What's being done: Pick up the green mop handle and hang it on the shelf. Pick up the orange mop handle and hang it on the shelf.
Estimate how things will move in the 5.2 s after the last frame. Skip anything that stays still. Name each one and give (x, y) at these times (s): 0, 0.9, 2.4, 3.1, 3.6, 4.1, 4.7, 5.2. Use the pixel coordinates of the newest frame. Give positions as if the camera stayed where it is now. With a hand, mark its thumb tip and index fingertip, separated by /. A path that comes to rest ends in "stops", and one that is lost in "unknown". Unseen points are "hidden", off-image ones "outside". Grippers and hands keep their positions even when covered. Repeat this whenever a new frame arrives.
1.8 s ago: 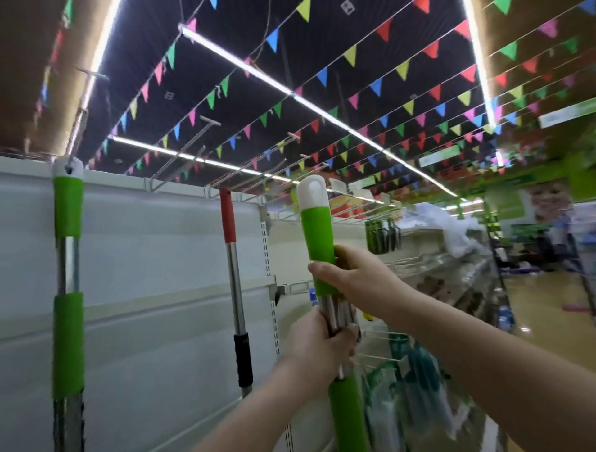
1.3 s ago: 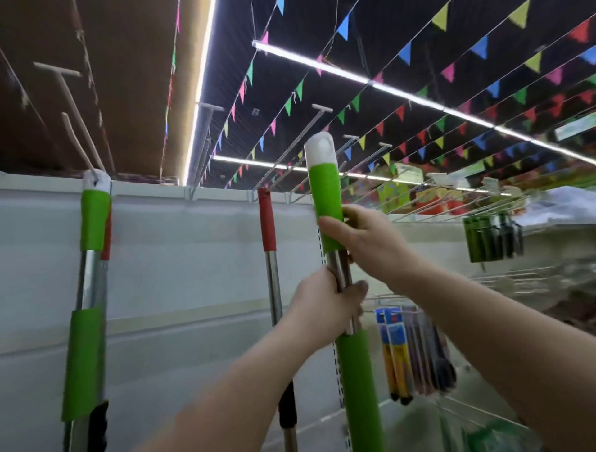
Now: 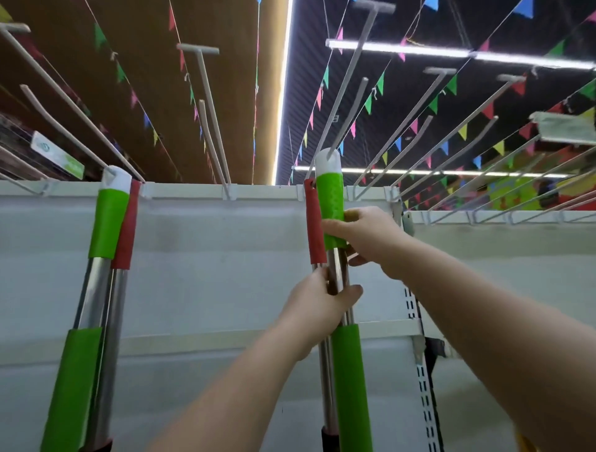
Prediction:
left hand: (361, 278)/(351, 273) (347, 285)/(338, 286) unknown
right hand: (317, 219)/(322, 229) (310, 233)/(319, 248) unknown

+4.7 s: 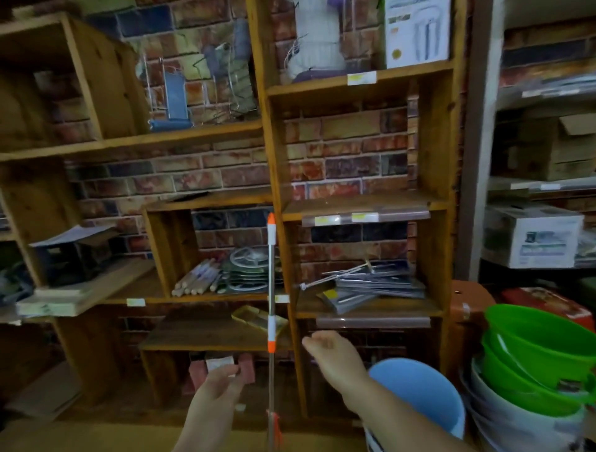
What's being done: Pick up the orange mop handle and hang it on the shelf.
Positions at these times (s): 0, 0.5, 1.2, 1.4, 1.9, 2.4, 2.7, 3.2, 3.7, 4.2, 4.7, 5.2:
orange and white sponge mop: (271, 336) (271, 336) (278, 305) (279, 299) (272, 303) (273, 314) (271, 325) (299, 318) (356, 297) (550, 403) hidden hidden
left hand: (241, 376)/(242, 373) (240, 271)/(242, 269) (273, 244)/(268, 245) (281, 230)/(273, 230) (265, 240)/(260, 237) (251, 253)/(242, 249) (250, 262)/(241, 257) (265, 257)/(249, 256) (274, 221)/(274, 225) (383, 256)/(365, 265) unknown
right hand: (302, 333)/(306, 331) (269, 264)/(271, 272) (285, 252)/(287, 254) (292, 257)/(292, 256) (269, 258)/(275, 253) (236, 273)/(239, 272) (235, 285)/(238, 285) (244, 282)/(248, 286) (264, 256)/(260, 262) (350, 310)/(332, 313) unknown

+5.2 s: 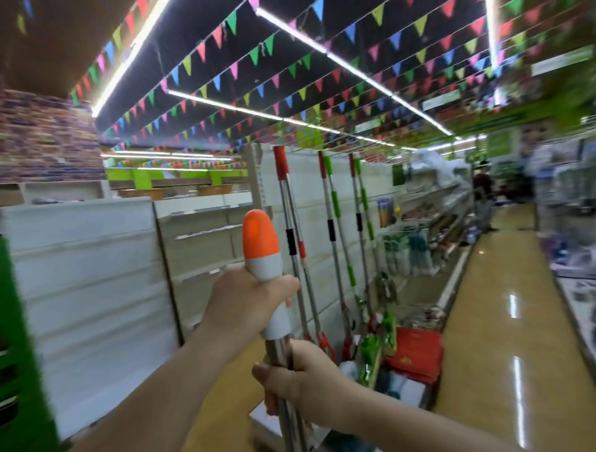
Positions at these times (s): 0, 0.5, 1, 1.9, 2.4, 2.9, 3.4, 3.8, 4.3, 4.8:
orange and white sponge mop: (277, 340) (363, 265) (395, 243) (380, 213) (345, 195) (326, 185) (319, 180) (315, 177) (309, 181) (298, 189)
left hand: (299, 277)/(283, 291) (377, 231)/(368, 237) (405, 217)/(400, 221) (389, 192)/(385, 199) (348, 177)/(342, 177) (329, 157)/(322, 159) (321, 151)/(313, 152) (317, 152)/(308, 154) (310, 158)/(301, 161) (301, 163)/(292, 165)
right hand: (248, 362)/(261, 379) (349, 276)/(362, 281) (384, 250)/(388, 254) (373, 220)/(378, 223) (338, 193)/(341, 198) (319, 172)/(322, 177) (312, 165)/(311, 171) (310, 165)/(311, 172) (304, 171)/(304, 178) (295, 181)/(293, 182)

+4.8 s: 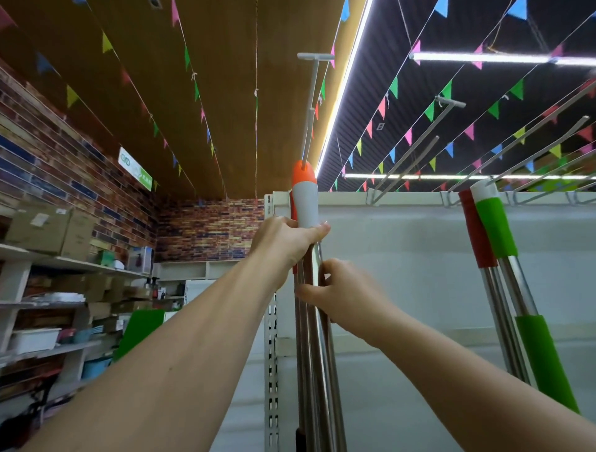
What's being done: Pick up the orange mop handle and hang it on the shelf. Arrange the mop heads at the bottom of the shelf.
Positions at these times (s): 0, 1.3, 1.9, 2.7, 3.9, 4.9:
orange and white sponge mop: (315, 308) (321, 372) (323, 399) outside outside hidden
left hand: (330, 220)/(310, 230) (314, 314)/(303, 310) (312, 384)/(306, 374) outside unknown
right hand: (293, 281)/(304, 282) (304, 375)/(315, 376) (322, 429)/(333, 390) outside unknown

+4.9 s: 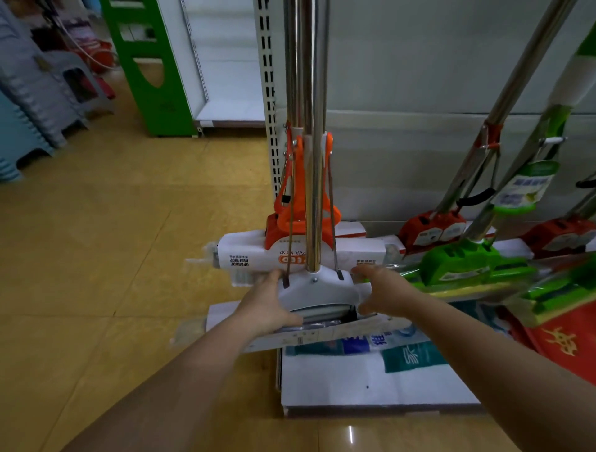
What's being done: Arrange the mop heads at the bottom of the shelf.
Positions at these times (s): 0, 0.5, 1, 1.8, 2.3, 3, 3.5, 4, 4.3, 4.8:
orange and white sponge mop: (315, 191) (299, 224) (268, 223) (297, 209) (300, 204) (302, 202) (293, 192) (284, 186) (311, 295) (311, 295)
left hand: (307, 322)/(291, 277) (283, 314)/(285, 277) (258, 322)/(270, 289) (277, 295)/(290, 272) (282, 277)/(283, 242) (282, 278)/(281, 242) (298, 278)/(283, 246) (299, 263)/(271, 238) (337, 331)/(333, 315) (389, 260)/(374, 231)
right hand: (357, 311)/(348, 272) (325, 309)/(325, 284) (300, 314)/(303, 290) (318, 301)/(326, 276) (319, 290)/(331, 270) (322, 288)/(325, 261) (321, 288)/(323, 262) (324, 289)/(331, 244) (340, 270)/(343, 244) (419, 265)/(427, 247)

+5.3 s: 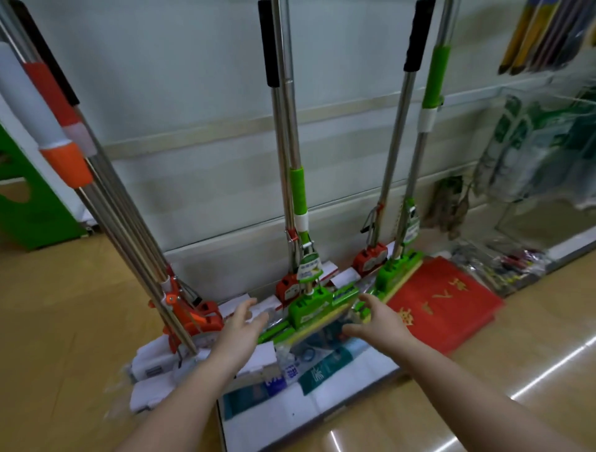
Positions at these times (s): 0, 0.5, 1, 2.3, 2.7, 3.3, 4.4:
green sponge mop with steel handle: (416, 163) (416, 163) (416, 163) (384, 213) (372, 221) (371, 226) (394, 214)
left hand: (266, 307)/(258, 293) (310, 302)/(300, 290) (384, 289)/(363, 282) (402, 278)/(386, 272) (397, 279)/(376, 268) (395, 274)/(375, 262) (414, 260)/(397, 252)
right hand: (341, 325)/(358, 289) (389, 330)/(402, 296) (451, 295)/(445, 263) (419, 264)/(415, 243) (401, 273)/(394, 249) (399, 269)/(394, 245) (422, 261)/(422, 240)

